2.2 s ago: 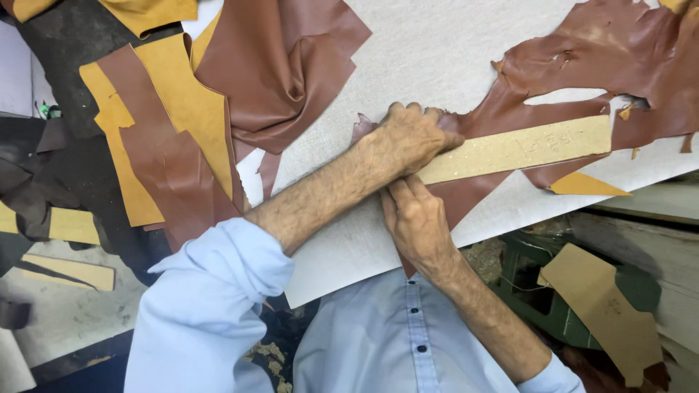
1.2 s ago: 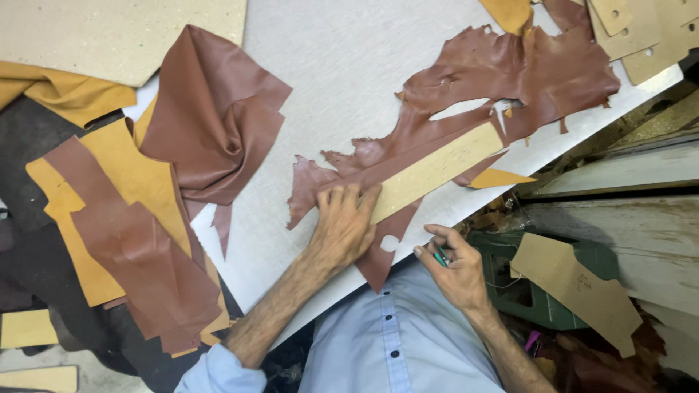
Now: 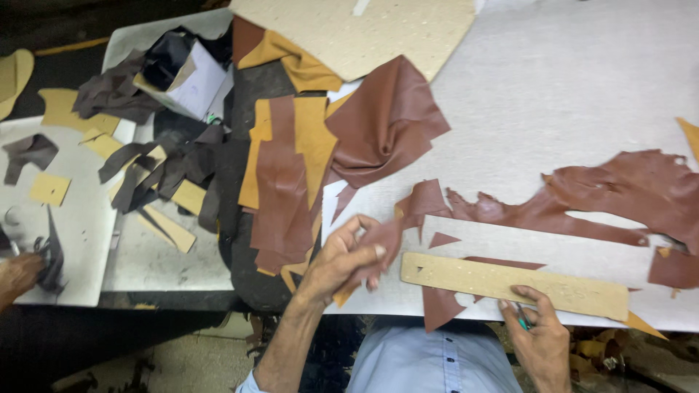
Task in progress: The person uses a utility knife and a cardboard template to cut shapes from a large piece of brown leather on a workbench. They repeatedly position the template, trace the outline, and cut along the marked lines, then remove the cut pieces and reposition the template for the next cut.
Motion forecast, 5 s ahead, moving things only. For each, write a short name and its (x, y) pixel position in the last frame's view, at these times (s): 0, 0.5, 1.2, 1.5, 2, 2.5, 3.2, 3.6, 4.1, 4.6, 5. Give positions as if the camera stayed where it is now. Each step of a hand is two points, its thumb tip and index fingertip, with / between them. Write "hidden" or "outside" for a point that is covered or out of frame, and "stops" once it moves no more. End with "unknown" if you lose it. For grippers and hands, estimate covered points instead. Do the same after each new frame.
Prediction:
teal utility knife: (522, 320) (545, 321) (548, 318) (535, 303) outside outside (590, 233) (603, 212) outside outside outside
long narrow cardboard template: (513, 285) (532, 288) (509, 288) (510, 287) outside outside outside outside outside outside outside
ragged brown leather piece: (623, 188) (623, 188) (623, 188) (623, 188) (640, 196) (521, 199) (474, 195) (501, 188) (525, 191) stops
long brown leather strip: (388, 235) (277, 158) (291, 158) (291, 158) (291, 158) (291, 158) (291, 158) hidden hidden hidden hidden
left hand: (378, 248)/(381, 239) (260, 169)/(263, 130) (351, 281)/(347, 257) (417, 277)/(420, 254) (475, 217)/(465, 190) (379, 198)/(370, 195) (492, 268)/(492, 235) (535, 272)/(535, 214) (602, 271)/(602, 196) (583, 281)/(593, 210) (624, 306)/(628, 227)
right hand: (503, 304)/(516, 288) (523, 306)/(537, 294) (526, 309)/(549, 283) (522, 305)/(538, 280) outside outside (567, 234)/(594, 220) (599, 214)/(618, 204) outside outside outside

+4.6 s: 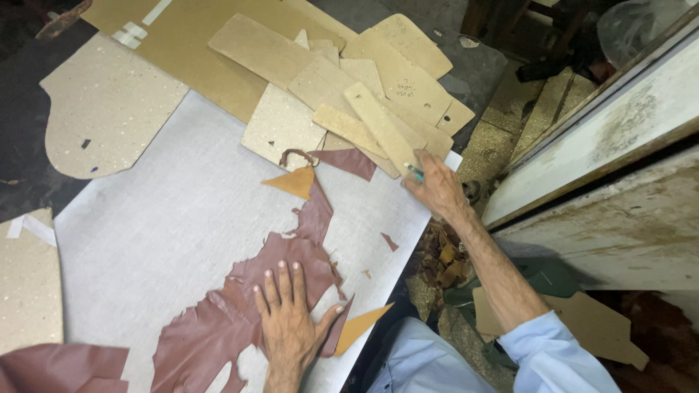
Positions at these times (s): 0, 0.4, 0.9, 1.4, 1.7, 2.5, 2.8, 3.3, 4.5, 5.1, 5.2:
teal utility knife: (415, 172) (452, 125) (454, 103) (465, 78) (411, 144) (366, 159) (439, 90) (465, 48) (391, 91) (306, 50) (292, 60)
long narrow cardboard template: (395, 142) (378, 158) (378, 158) (378, 158) (378, 158) (354, 182) (349, 189) (339, 186) (290, 199) (291, 198) (296, 196)
cardboard collar template with writing: (402, 85) (402, 85) (397, 76) (413, 60) (418, 59) (418, 59) (406, 51) (421, 21) outside stops
long wide cardboard template: (311, 79) (311, 79) (311, 79) (311, 79) (315, 86) (278, 83) (280, 78) (279, 74) (229, 101) (225, 81) (227, 77)
speckled pointed cardboard template: (284, 126) (284, 126) (274, 124) (266, 122) (254, 108) (294, 70) (294, 70) (294, 70) (294, 70) (250, 56) (240, 49)
rectangular cardboard template with hole: hidden (426, 144) (426, 144) (426, 144) (426, 144) (426, 144) (426, 144) (426, 144) (398, 71) outside outside
left hand: (340, 308)/(292, 267) (370, 295)/(316, 257) (331, 182)/(293, 150) (294, 171)/(274, 144) (254, 155)/(247, 134) (355, 158)/(297, 136) (368, 170)/(317, 141) (388, 172)/(341, 139) (270, 177)/(239, 143) (312, 163)/(241, 139) (328, 161)/(247, 127)
right hand: (403, 181)/(414, 153) (434, 132)/(456, 106) (436, 112)/(440, 109) (449, 87)/(456, 79) (395, 156)/(404, 139) (356, 158)/(347, 153) (418, 108)/(447, 69) (452, 68)/(469, 68) (372, 91)/(375, 80) (289, 54)/(280, 33) (280, 66)/(264, 37)

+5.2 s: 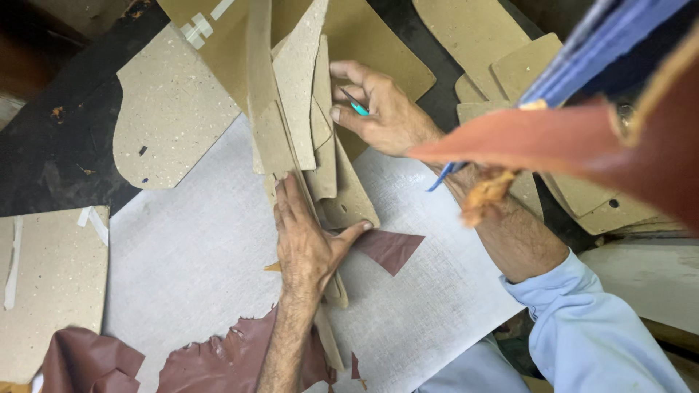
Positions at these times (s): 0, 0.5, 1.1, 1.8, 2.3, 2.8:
teal utility knife: (358, 108) (414, 75) (412, 22) (365, 115) (392, 259) (398, 246)
long narrow cardboard template: (311, 289) (314, 271) (310, 268) (296, 276) (292, 281) (287, 280)
short cardboard template with hole: hidden hidden hidden hidden (289, 227) (312, 212)
long wide cardboard template: (273, 126) (287, 142) (275, 130) (230, 121) (257, 140) (287, 134)
speckled pointed cardboard template: (297, 87) (340, 103) (322, 93) (270, 92) (306, 132) (306, 132)
large dark tan cardboard template: (355, 44) (312, 33) (294, 4) outside (299, 73) (299, 73)
left hand: (370, 232)/(289, 176) (345, 233)/(279, 203) (340, 253)/(283, 209) (306, 261)/(266, 216) (287, 247)/(252, 220) (267, 263)/(226, 246)
right hand: (341, 115)/(330, 73) (386, 85)/(398, 76) (379, 53)/(396, 28) (340, 105)/(338, 75) (366, 267)/(365, 246) (390, 246)/(382, 224)

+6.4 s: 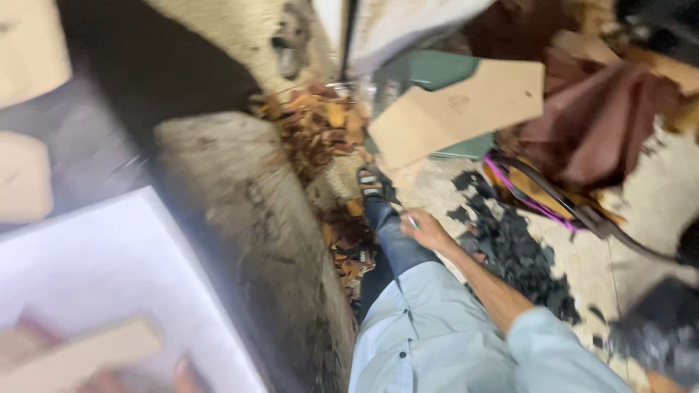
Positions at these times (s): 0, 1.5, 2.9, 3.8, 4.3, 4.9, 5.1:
teal utility knife: (413, 222) (401, 302) outside (136, 296) (49, 325) outside (122, 368)
long narrow cardboard template: (76, 360) (76, 360) (76, 360) outside outside stops
left hand: (179, 323)/(80, 345) (234, 368)/outside outside (209, 354)/outside outside outside outside
right hand: (388, 217)/(390, 208) (381, 315)/(377, 295) outside (134, 302)/(82, 278) (45, 343)/outside outside (128, 385)/(126, 380)

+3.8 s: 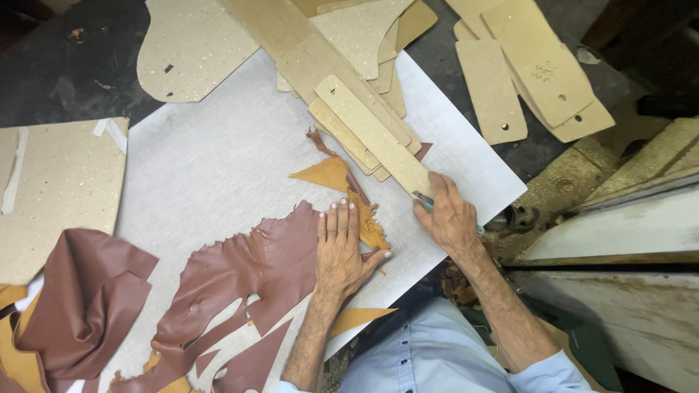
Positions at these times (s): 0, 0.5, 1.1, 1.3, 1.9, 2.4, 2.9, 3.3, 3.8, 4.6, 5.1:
teal utility knife: (425, 201) (398, 160) (423, 153) (393, 208) (343, 245) (371, 271) (371, 261) (327, 294) (371, 260) (350, 246) (363, 257)
long narrow cardboard template: (377, 139) (432, 132) stops
short cardboard template with hole: (343, 135) (345, 134) (348, 139) (334, 250) (301, 285) (304, 283) (306, 282) (311, 277) (316, 277) (308, 283) (309, 283)
left hand: (390, 255)/(350, 205) (325, 300)/(271, 278) (258, 340)/(246, 329) (271, 337)/(260, 327) (292, 324)/(280, 315) (290, 322)/(279, 315) (290, 323)/(277, 313) (299, 294)/(308, 277) (309, 293)/(326, 262) (331, 288)/(337, 252) (340, 290)/(341, 251)
right hand: (420, 200)/(436, 172) (386, 161)/(400, 136) (395, 152)/(396, 144) (375, 213)/(370, 209) (335, 252)/(334, 240) (373, 276)/(352, 254) (370, 273)/(360, 246) (347, 291)/(327, 286) (339, 292)/(326, 287) (355, 255)/(352, 241) (376, 270)/(364, 253)

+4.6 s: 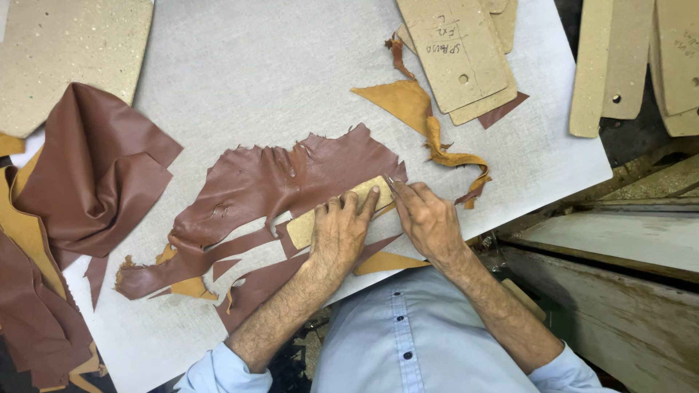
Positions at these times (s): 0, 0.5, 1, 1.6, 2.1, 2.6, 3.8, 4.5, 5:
teal utility knife: (394, 186) (403, 201) (394, 200) (383, 200) (422, 173) hidden (410, 258) (427, 244) (437, 236)
short cardboard template with hole: (339, 213) (341, 213) (344, 210) (346, 223) (346, 215) (368, 206) (364, 247) (398, 217) (396, 223)
short brown leather strip: hidden hidden hidden hidden hidden hidden (356, 207) (167, 330) hidden
left hand: (356, 223)/(374, 188) (365, 227)/(377, 188) (411, 268)/(372, 218) (418, 288)/(369, 233) (409, 281)/(368, 219) (354, 199)/(377, 188) (340, 227)/(319, 207) (161, 337)/(173, 319) (23, 383)/outside
right hand: (398, 197)/(398, 180) (414, 218)/(406, 197) (350, 211)/(338, 199) (342, 228)/(325, 214) (437, 185)/(429, 172) (306, 251)/(307, 238) (386, 261)/(401, 229) (407, 232)/(392, 224) (409, 230)/(422, 200)

